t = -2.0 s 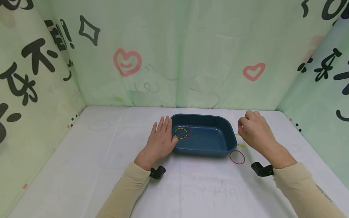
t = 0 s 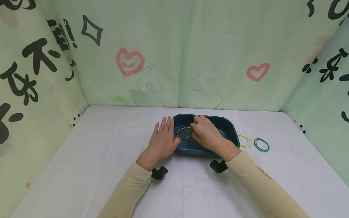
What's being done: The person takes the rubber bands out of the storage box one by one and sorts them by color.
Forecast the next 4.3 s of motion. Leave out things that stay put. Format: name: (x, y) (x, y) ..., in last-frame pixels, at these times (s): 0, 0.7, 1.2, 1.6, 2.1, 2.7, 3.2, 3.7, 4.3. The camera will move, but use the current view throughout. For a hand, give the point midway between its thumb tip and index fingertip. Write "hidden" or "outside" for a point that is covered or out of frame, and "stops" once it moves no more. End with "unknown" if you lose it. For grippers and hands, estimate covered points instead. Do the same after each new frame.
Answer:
yellow rubber band: (183, 134) (183, 134) (183, 134) (183, 134) (183, 134) (184, 133) (188, 133) (192, 129) (202, 128)
right hand: (197, 132) (191, 135) (190, 137) (189, 137) (190, 136) (192, 131) (195, 130) (202, 127) (211, 126)

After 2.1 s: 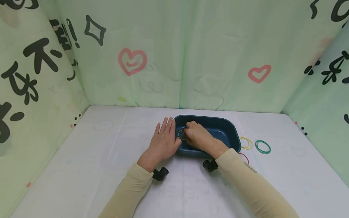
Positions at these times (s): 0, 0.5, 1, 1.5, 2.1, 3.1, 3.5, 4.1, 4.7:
yellow rubber band: (184, 135) (186, 134) (189, 133) (194, 130) (203, 129) (220, 128) (227, 125) (240, 127) (244, 135)
right hand: (191, 137) (194, 132) (197, 130) (204, 128) (212, 127) (231, 127) (238, 125) (251, 127) (254, 134)

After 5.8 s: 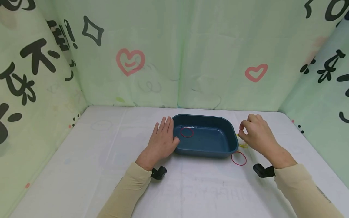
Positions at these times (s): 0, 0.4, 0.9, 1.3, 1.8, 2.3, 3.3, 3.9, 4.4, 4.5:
red rubber band: (187, 132) (187, 132) (187, 132) (187, 132) (187, 132) (187, 132) (186, 132) (188, 132) (193, 132) (194, 132)
right hand: (245, 131) (233, 130) (215, 131) (206, 132) (198, 134) (196, 136) (196, 135) (198, 133) (201, 132) (203, 131)

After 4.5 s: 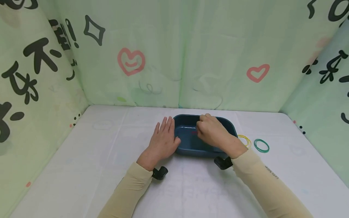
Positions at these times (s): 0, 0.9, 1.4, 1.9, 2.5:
red rubber band: (195, 132) (207, 129) (222, 128) (239, 129) hidden
right hand: (204, 131) (217, 128) (233, 128) (248, 130) unknown

